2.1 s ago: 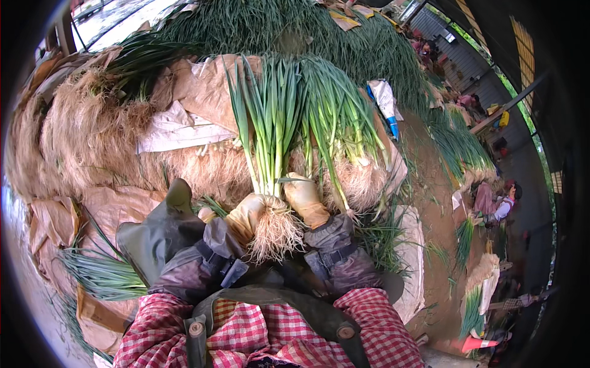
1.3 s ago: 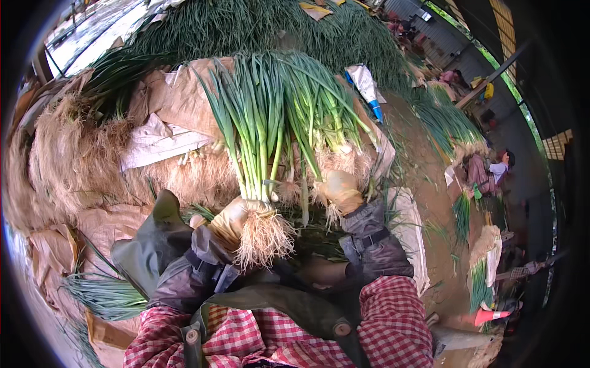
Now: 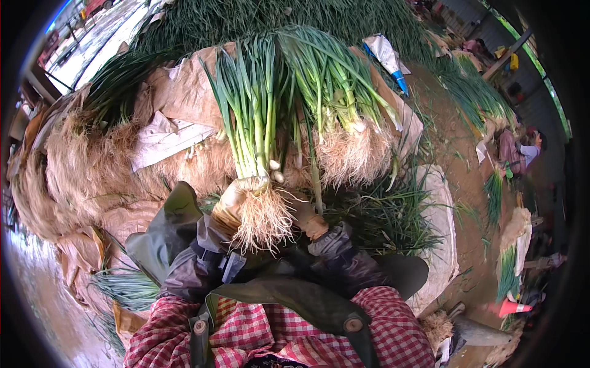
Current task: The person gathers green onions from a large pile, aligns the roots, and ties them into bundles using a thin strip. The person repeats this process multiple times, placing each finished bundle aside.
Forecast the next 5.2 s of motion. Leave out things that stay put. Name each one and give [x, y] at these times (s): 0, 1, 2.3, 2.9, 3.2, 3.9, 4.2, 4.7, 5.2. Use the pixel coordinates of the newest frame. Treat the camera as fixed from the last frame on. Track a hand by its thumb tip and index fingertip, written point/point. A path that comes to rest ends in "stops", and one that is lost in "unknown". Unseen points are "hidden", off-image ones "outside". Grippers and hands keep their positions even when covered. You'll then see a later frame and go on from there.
bunch of green onions: [252, 143] [258, 146] [250, 147] [256, 149] [258, 148] [262, 151] [261, 150] [265, 152] [266, 148]
left hand: [261, 180]/[276, 165] [285, 200]/[290, 195] [273, 195]/[280, 187] [279, 194]/[290, 188] [283, 191]/[291, 191] [282, 197]/[291, 192] [282, 198]/[290, 191] [284, 204]/[296, 191] [277, 208]/[290, 196]
right hand: [279, 200]/[275, 199] [304, 152]/[299, 152] [316, 156]/[294, 160] [300, 172]/[293, 174] [282, 217]/[283, 203] [322, 172]/[310, 172] [302, 184]/[290, 182] [283, 197]/[276, 192] [301, 186]/[295, 182]

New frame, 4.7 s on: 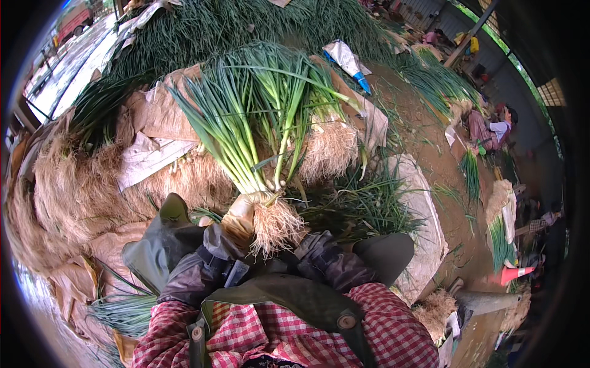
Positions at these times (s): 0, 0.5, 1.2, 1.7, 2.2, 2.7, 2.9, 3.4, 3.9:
bunch of green onions: [244, 155] [244, 152] [233, 157] [233, 154] [221, 142] [235, 148] [218, 145] [228, 159] [226, 160]
left hand: [267, 199]/[277, 186] [262, 201]/[272, 190] [255, 205]/[262, 195] [257, 198]/[261, 191] [235, 189]/[244, 182] [250, 193]/[258, 187] [228, 184]/[237, 180] [239, 193]/[245, 191] [228, 191]/[246, 184]
right hand: [265, 198]/[257, 194] [280, 185]/[274, 183] [263, 176]/[263, 176] [268, 179]/[263, 181] [317, 82]/[320, 82] [286, 126]/[290, 126] [267, 139]/[261, 146] [247, 167]/[256, 169] [327, 146]/[331, 136]

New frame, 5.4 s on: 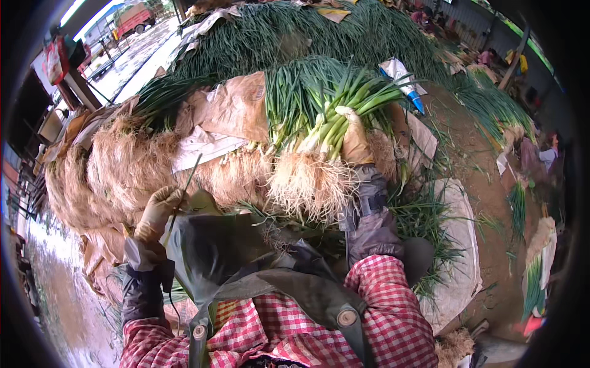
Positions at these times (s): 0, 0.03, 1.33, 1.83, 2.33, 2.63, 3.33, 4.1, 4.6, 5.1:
bunch of green onions: [329, 133] [326, 134] [288, 146] [287, 143] [278, 140] [300, 149] [276, 171] [154, 294] [153, 287] [148, 283]
thin green tying strip: [187, 184] [204, 188] hidden hidden hidden hidden hidden hidden hidden hidden
left hand: [179, 191]/[184, 195] [188, 190]/[192, 189] [247, 206]/[256, 198] [244, 202]/[246, 182] [227, 204]/[225, 174] [239, 205]/[250, 193] [150, 209]/[153, 198] [199, 310]/[195, 308] [187, 300]/[183, 293] [185, 102]/[190, 96]
right hand: [341, 109]/[329, 106] [338, 110]/[327, 108] [374, 108]/[357, 114] [350, 147]/[358, 133] [383, 139]/[382, 134] [314, 150]/[290, 146] [404, 119]/[389, 114] [364, 215]/[368, 215] [277, 175]/[274, 166] [318, 159]/[330, 155]

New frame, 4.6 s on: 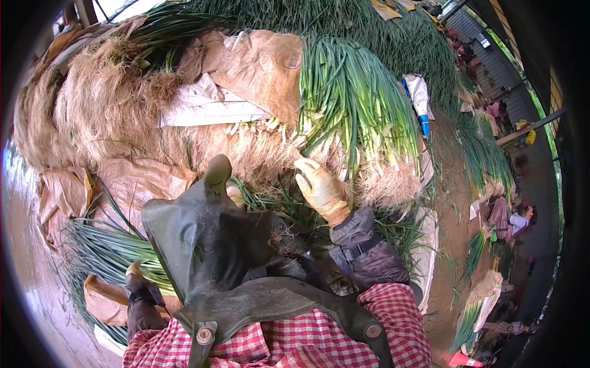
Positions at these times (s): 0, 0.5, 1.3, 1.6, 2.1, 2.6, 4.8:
left hand: [147, 271]/[142, 261] [230, 47]/[241, 41] [323, 180]/[321, 174] [307, 180]/[306, 174] [326, 193]/[327, 182] [318, 188]/[319, 182] [319, 201]/[322, 185]
right hand: [300, 175]/[299, 162] [340, 164]/[351, 163] [352, 178]/[347, 174] [321, 155]/[328, 150] [338, 171]/[335, 169] [446, 208]/[435, 197] [329, 174]/[326, 173]

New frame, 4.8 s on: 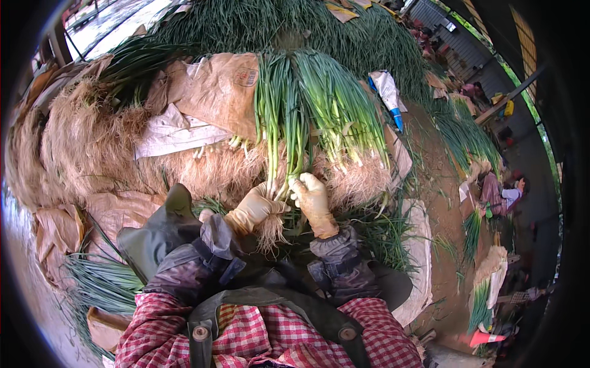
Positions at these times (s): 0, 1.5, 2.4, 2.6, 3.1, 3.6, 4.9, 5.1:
bunch of green onions: [281, 156] [286, 162] [243, 135] [230, 136] [282, 156] [266, 158] [261, 155] [263, 162]
left hand: [286, 208]/[287, 193] [286, 197]/[290, 197] [252, 168]/[252, 168] [245, 161]/[250, 165] [289, 203]/[293, 188] [277, 200]/[274, 193] [267, 198]/[269, 194] [272, 201]/[274, 196]
right hand: [292, 181]/[290, 180] [289, 180]/[285, 177] [261, 142]/[271, 139] [299, 123]/[289, 119] [311, 167]/[298, 163] [280, 178]/[282, 176] [294, 169]/[288, 172] [277, 181]/[275, 183]

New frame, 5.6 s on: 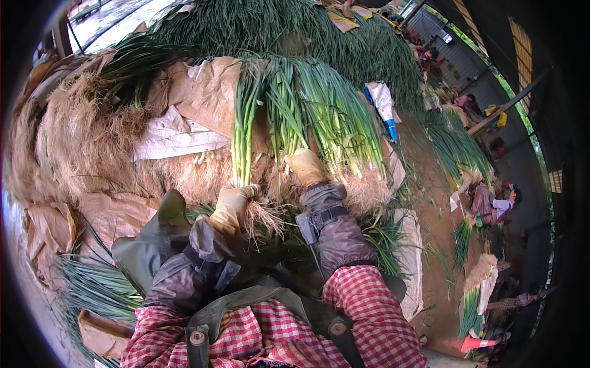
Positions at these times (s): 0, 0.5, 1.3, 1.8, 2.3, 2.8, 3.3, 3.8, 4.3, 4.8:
bunch of green onions: [242, 155] [253, 162] [264, 168] [266, 168] [255, 169] [251, 162] [239, 154] [248, 158] [260, 169] [247, 168]
left hand: [258, 186]/[257, 184] [265, 199]/[269, 190] [273, 209]/[270, 195] [271, 204]/[280, 200] [266, 213]/[267, 207] [260, 211]/[262, 205] [256, 194]/[261, 188] [268, 199]/[271, 197] [273, 214]/[278, 210] [267, 204]/[273, 199]
right hand: [288, 155]/[297, 159] [274, 175]/[267, 169] [283, 185]/[282, 184] [320, 186]/[306, 187] [368, 239]/[375, 242] [280, 177]/[278, 176] [298, 144]/[307, 134] [264, 174]/[263, 171] [288, 185]/[282, 182] [301, 166]/[298, 163]

